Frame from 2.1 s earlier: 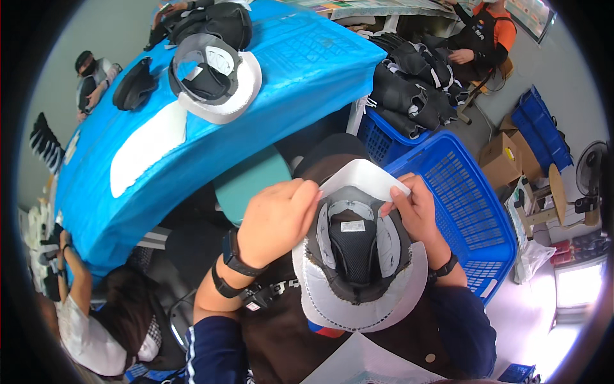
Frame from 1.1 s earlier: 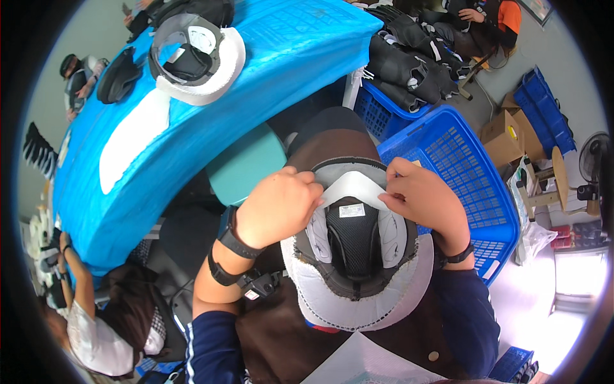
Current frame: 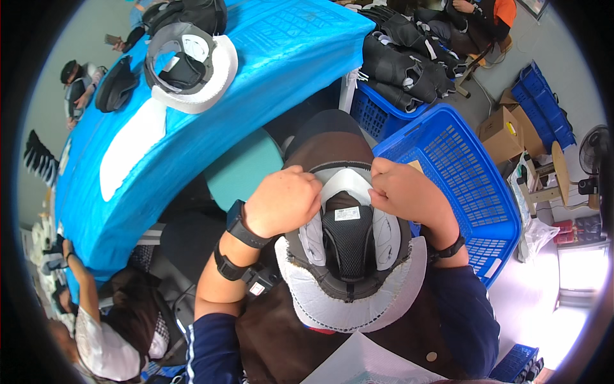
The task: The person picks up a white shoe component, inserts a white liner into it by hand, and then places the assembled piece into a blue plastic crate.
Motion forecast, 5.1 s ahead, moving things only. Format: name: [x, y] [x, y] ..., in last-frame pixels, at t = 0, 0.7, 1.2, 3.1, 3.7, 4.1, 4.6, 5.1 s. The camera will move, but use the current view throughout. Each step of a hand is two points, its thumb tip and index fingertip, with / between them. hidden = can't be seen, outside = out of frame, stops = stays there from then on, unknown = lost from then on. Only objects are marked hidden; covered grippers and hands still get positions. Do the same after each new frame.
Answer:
right hand: [375, 191]/[384, 193] [373, 192]/[383, 193] [525, 172]/[474, 100] [424, 118]/[368, 149] [389, 184]/[398, 186] [388, 173]/[401, 175] [347, 178]/[339, 155] [344, 172]/[341, 157]

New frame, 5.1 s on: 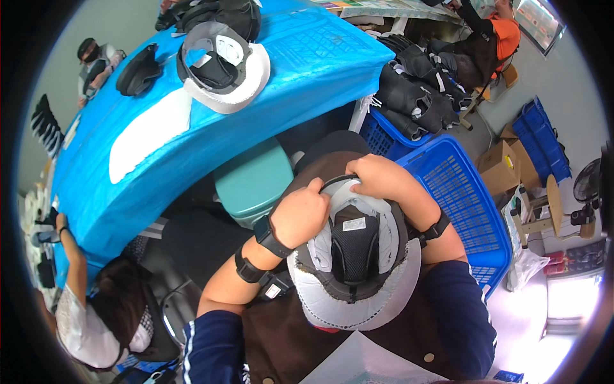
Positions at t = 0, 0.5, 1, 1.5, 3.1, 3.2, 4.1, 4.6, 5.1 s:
black and white padded shoe component: [353, 253] [351, 252] [353, 252] [355, 254] [362, 260] stops
white liner strip: [349, 196] [349, 199] [354, 197] [354, 199] [364, 205] [364, 205] [368, 204] stops
left hand: [327, 207]/[317, 207] [327, 209]/[318, 206] [336, 211]/[334, 178] [343, 208]/[336, 194] [375, 190]/[358, 193] [375, 189]/[358, 193] [363, 196]/[365, 191] [366, 201]/[374, 197] [362, 197]/[366, 190]
right hand: [353, 188]/[351, 175] [354, 190]/[350, 178] [359, 189]/[362, 179] [362, 191]/[363, 183] [381, 216]/[370, 205] [380, 217]/[370, 205] [380, 206]/[375, 200] [386, 211]/[383, 199] [391, 219]/[394, 207]

